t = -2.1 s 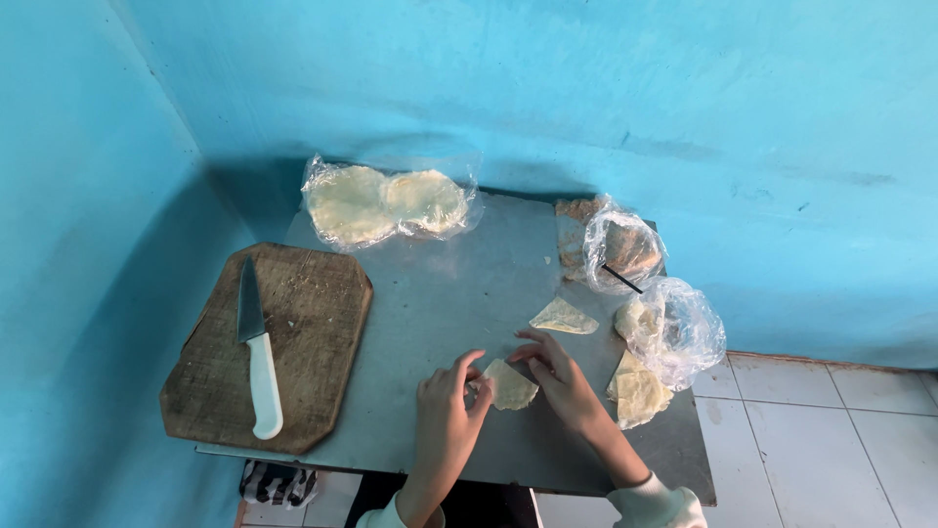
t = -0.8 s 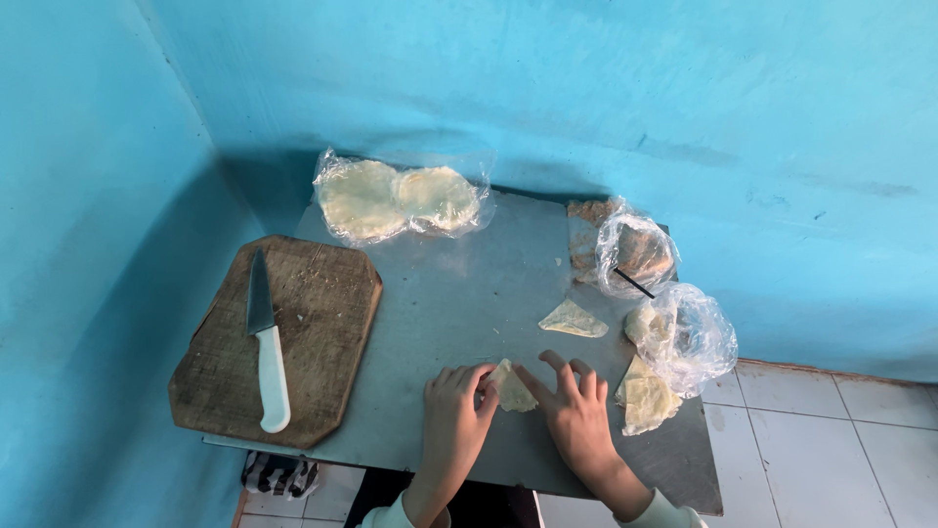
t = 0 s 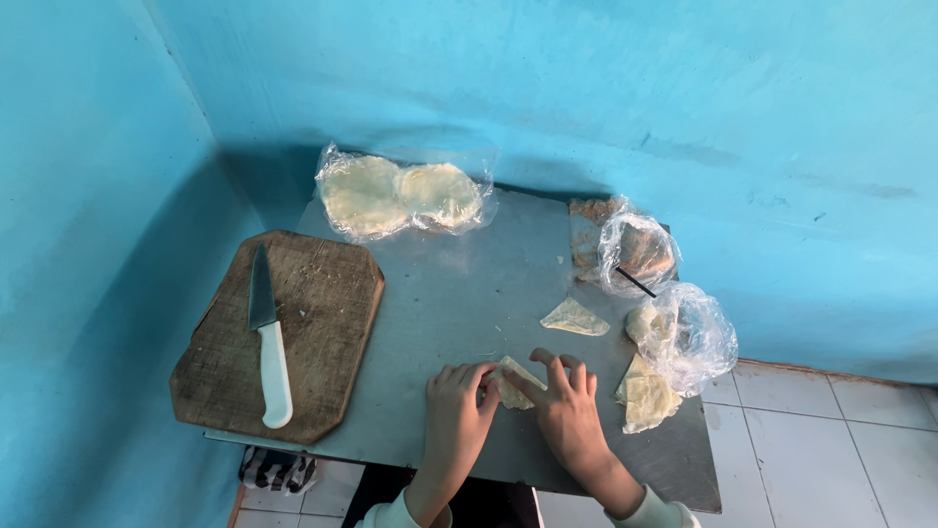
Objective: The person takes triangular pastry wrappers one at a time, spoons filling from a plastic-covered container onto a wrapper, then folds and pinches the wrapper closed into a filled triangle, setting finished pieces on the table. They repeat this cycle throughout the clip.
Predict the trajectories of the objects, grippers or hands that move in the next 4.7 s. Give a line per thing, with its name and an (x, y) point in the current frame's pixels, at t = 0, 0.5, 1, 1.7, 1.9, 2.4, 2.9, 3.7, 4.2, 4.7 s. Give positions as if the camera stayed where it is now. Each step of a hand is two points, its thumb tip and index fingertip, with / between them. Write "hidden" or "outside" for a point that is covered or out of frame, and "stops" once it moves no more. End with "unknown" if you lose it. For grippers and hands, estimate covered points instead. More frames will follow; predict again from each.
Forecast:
small black spoon: (632, 279) (632, 279) (632, 279) (606, 267) (606, 275) (629, 257) (609, 267) (649, 273) (553, 375) (539, 378)
right hand: (541, 400)/(506, 370) (553, 394)/(516, 378) (643, 290)/(646, 275) (621, 265)/(610, 257) (618, 276)/(606, 266) (638, 259)/(631, 255) (618, 268)/(608, 258) (666, 273)/(651, 267) (584, 374)/(571, 374) (561, 366)/(552, 375)

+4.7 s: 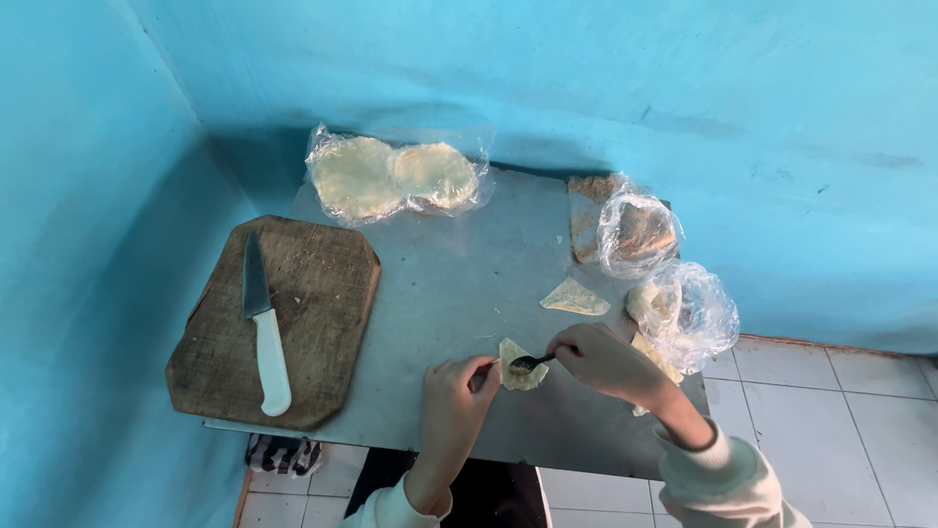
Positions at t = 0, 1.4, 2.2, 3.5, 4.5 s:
right hand: (561, 347)/(553, 355) (540, 345)/(555, 359) (542, 357)/(550, 361) (559, 368)/(550, 361) (568, 408)/(558, 373)

